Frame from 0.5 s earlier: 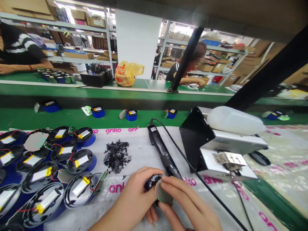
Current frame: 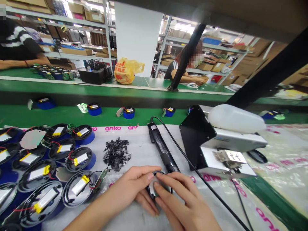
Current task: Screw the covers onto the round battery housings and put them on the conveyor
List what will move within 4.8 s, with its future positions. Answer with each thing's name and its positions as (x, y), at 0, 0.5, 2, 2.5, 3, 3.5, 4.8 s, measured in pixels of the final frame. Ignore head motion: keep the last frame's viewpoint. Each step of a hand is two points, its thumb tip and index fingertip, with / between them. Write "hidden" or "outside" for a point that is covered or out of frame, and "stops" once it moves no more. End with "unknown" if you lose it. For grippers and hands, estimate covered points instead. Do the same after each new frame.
round blue battery housing: (159, 186) (161, 187) (166, 188) (168, 191) (170, 194) (174, 201) hidden
round green and silver circuit board: (160, 186) (161, 184) (165, 186) (168, 189) (171, 192) (174, 199) hidden
round black cover: hidden hidden (267, 155) outside outside outside outside
left hand: (159, 171)/(163, 170) (163, 174)/(162, 170) (177, 189)/(158, 167) unknown
right hand: (163, 194)/(153, 187) (171, 189)/(157, 185) (262, 155)/(264, 149) outside outside outside/(215, 209) outside

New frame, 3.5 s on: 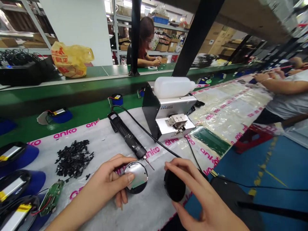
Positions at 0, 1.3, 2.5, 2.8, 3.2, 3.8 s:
round blue battery housing: (135, 177) hidden (133, 184) (124, 186) (117, 187) (129, 187)
round green and silver circuit board: (136, 175) hidden (135, 183) hidden hidden hidden
round black cover: (175, 185) (223, 197) (150, 183) (132, 184) (128, 186) (132, 184)
right hand: (180, 198)/(165, 167) (212, 214)/(226, 180) (147, 194)/(140, 163) (137, 198)/(123, 168) (133, 203)/(116, 173) (139, 200)/(125, 172)

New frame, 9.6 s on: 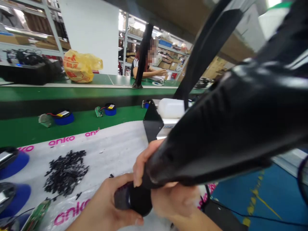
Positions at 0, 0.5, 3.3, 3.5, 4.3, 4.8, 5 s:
round blue battery housing: (128, 197) (134, 199) outside outside hidden hidden hidden
round black cover: (140, 200) (144, 199) outside outside hidden hidden hidden
black electric screwdriver: (221, 132) (200, 128) hidden hidden hidden (132, 160) (132, 160)
round blue battery housing: hidden hidden hidden hidden (111, 189) (107, 198) (108, 202)
round green and silver circuit board: hidden hidden hidden hidden hidden (82, 200) (94, 189)
left hand: (148, 223)/(147, 189) (143, 215)/(143, 180) outside unknown
right hand: (194, 192)/(143, 160) (225, 154)/(170, 143) unknown

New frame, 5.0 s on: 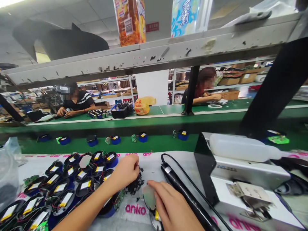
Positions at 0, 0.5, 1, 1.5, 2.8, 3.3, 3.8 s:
round blue battery housing: (158, 219) (163, 219) (162, 224) (164, 224) (162, 214) stops
round green and silver circuit board: (150, 196) (153, 197) (154, 213) (157, 207) (153, 192) (155, 195) (156, 198)
left hand: (142, 165)/(140, 165) (146, 189)/(144, 181) (147, 213)/(146, 201) (151, 193)/(150, 208) (148, 184)/(146, 197) (150, 186)/(148, 200) (151, 188)/(148, 203)
right hand: (157, 194)/(146, 182) (156, 190)/(148, 189) (152, 205)/(147, 206) (155, 199)/(150, 202) unknown

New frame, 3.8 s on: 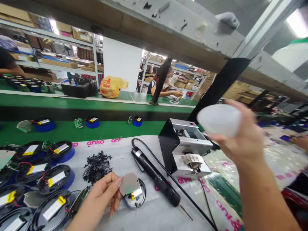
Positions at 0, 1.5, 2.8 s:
round green and silver circuit board: (129, 184) hidden (134, 194)
left hand: (124, 176)/(118, 191) (135, 190)/(136, 178) (136, 206)/(136, 182)

